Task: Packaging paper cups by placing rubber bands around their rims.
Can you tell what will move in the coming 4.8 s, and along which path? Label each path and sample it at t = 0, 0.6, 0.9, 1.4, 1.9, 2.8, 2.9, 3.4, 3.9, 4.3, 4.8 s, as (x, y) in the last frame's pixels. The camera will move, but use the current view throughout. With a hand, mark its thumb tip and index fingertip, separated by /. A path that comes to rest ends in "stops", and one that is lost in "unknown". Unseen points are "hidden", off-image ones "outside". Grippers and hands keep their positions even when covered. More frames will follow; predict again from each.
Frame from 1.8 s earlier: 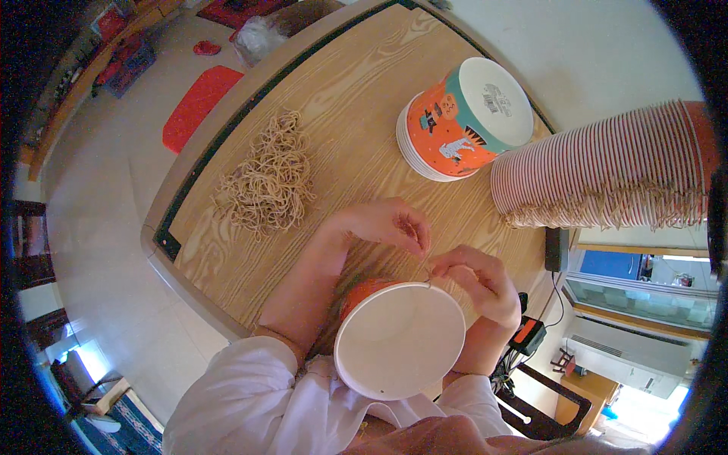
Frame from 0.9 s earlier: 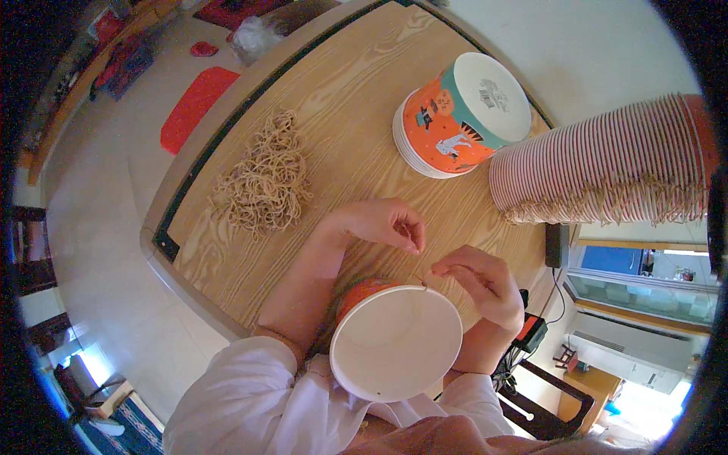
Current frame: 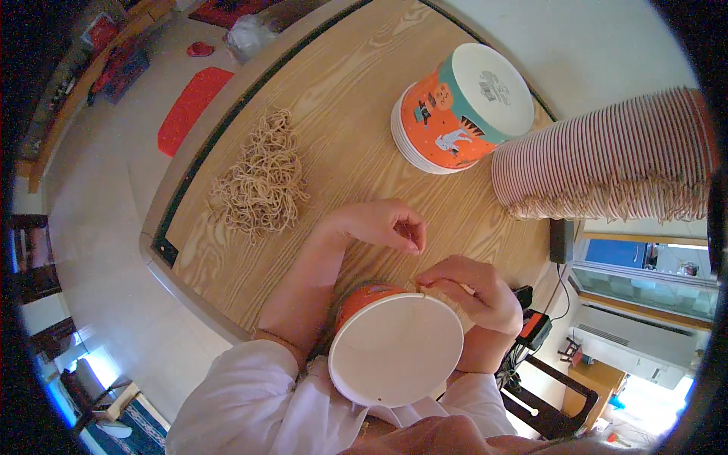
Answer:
orange paper cup with white interior: (396, 347) (406, 320) (417, 272) (384, 344) (380, 342) (380, 342) (380, 342) (380, 342) (371, 318) (363, 318) (363, 318)
piece of tan twine: (417, 286) (379, 264) (344, 243) hidden hidden (434, 306) (444, 296) (439, 296) (414, 281) (350, 340) (348, 341)
left hand: (413, 254)/(417, 251) (399, 211)/(407, 204) (271, 232)/(295, 227) (349, 367)/(344, 365) (396, 354)/(376, 348) (428, 315)/(431, 289) (423, 303)/(417, 290) (429, 300)/(423, 295) (398, 286)/(390, 279) (386, 283)/(381, 279) (388, 284)/(383, 280)
right hand: (441, 285)/(427, 278) (434, 276)/(426, 269) (478, 278)/(473, 270) (406, 404)/(412, 389) (434, 356)/(443, 349) (451, 321)/(458, 315) (461, 315)/(471, 307) (453, 307)/(460, 301) (438, 285)/(440, 276) (427, 293)/(425, 279) (426, 293)/(424, 278)

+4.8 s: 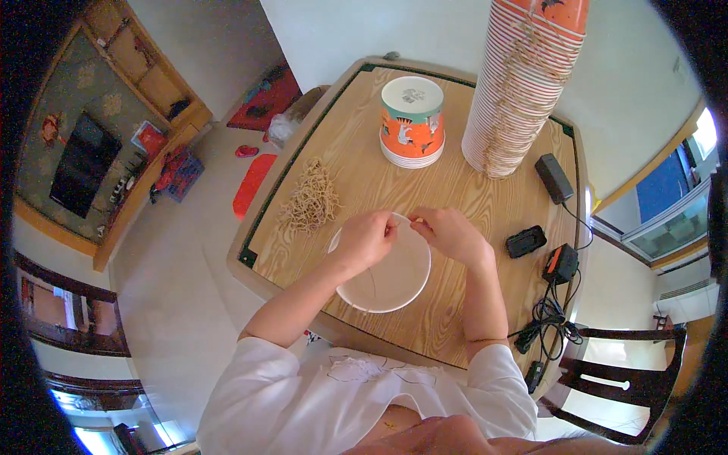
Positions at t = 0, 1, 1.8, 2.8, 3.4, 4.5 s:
orange paper cup with white interior: (383, 265) (383, 268) (384, 265) (379, 269) (397, 277) (414, 267)
piece of tan twine: (373, 280) (398, 216) (371, 281) (369, 287) (395, 218) (409, 224)
left hand: (391, 230)/(388, 229) (397, 231)/(393, 228) (393, 228)/(389, 227) (392, 228)/(387, 227) (381, 226)/(380, 221) (406, 218)/(418, 212)
right hand: (416, 226)/(414, 220) (416, 213)/(422, 215) (416, 219)/(412, 215) (406, 222)/(403, 217) (410, 211)/(411, 211) (428, 200)/(427, 197)

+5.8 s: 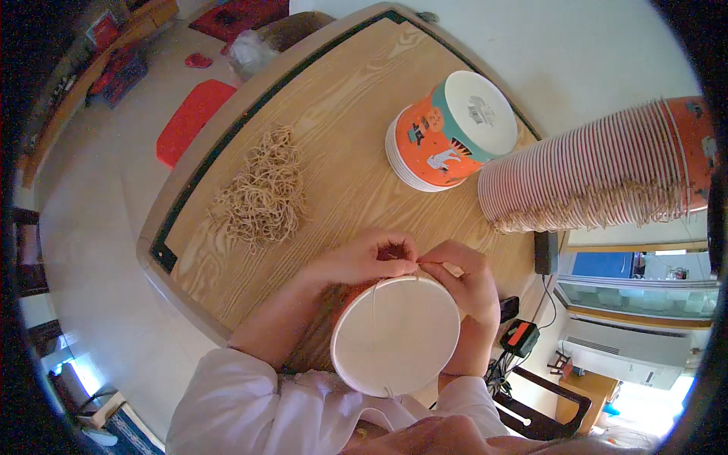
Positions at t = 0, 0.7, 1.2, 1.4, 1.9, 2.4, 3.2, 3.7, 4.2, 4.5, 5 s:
piece of tan twine: (378, 289) (401, 294) (412, 292) (414, 291) (413, 291) (409, 292) (406, 291) (403, 294) stops
left hand: (411, 273)/(411, 269) (413, 283)/(411, 285) (415, 265)/(422, 268) (414, 274)/(421, 268) (417, 278)/(418, 272) (414, 274)/(416, 267) (412, 263)/(408, 259) (410, 282)/(412, 259) (409, 283)/(418, 260) (405, 279)/(414, 256) (405, 290)/(415, 263)
right hand: (425, 271)/(424, 264) (428, 274)/(429, 264) (435, 278)/(437, 270) (432, 280)/(436, 273) (429, 279)/(432, 262) (431, 275)/(433, 263) (426, 281)/(428, 266) (421, 287)/(429, 272) (416, 288)/(427, 271) stops

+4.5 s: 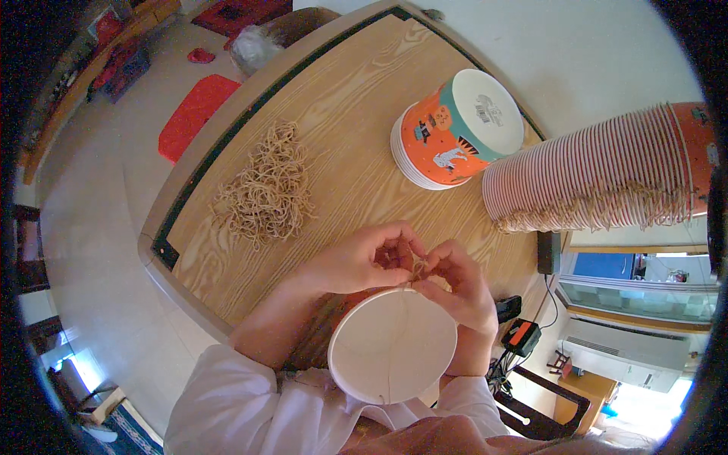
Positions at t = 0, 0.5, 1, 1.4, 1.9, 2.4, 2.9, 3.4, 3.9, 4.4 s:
left hand: (410, 278)/(419, 255) (409, 289)/(420, 262) (413, 279)/(415, 257) (409, 284)/(409, 262) (409, 277)/(410, 262) (413, 270)/(409, 264) (398, 251)/(392, 243) (410, 275)/(414, 254) (412, 272)/(411, 257) (413, 279)/(411, 262)
right hand: (416, 285)/(428, 268) (418, 284)/(429, 268) (421, 283)/(419, 270) (423, 271)/(428, 256) (422, 275)/(429, 260) stops

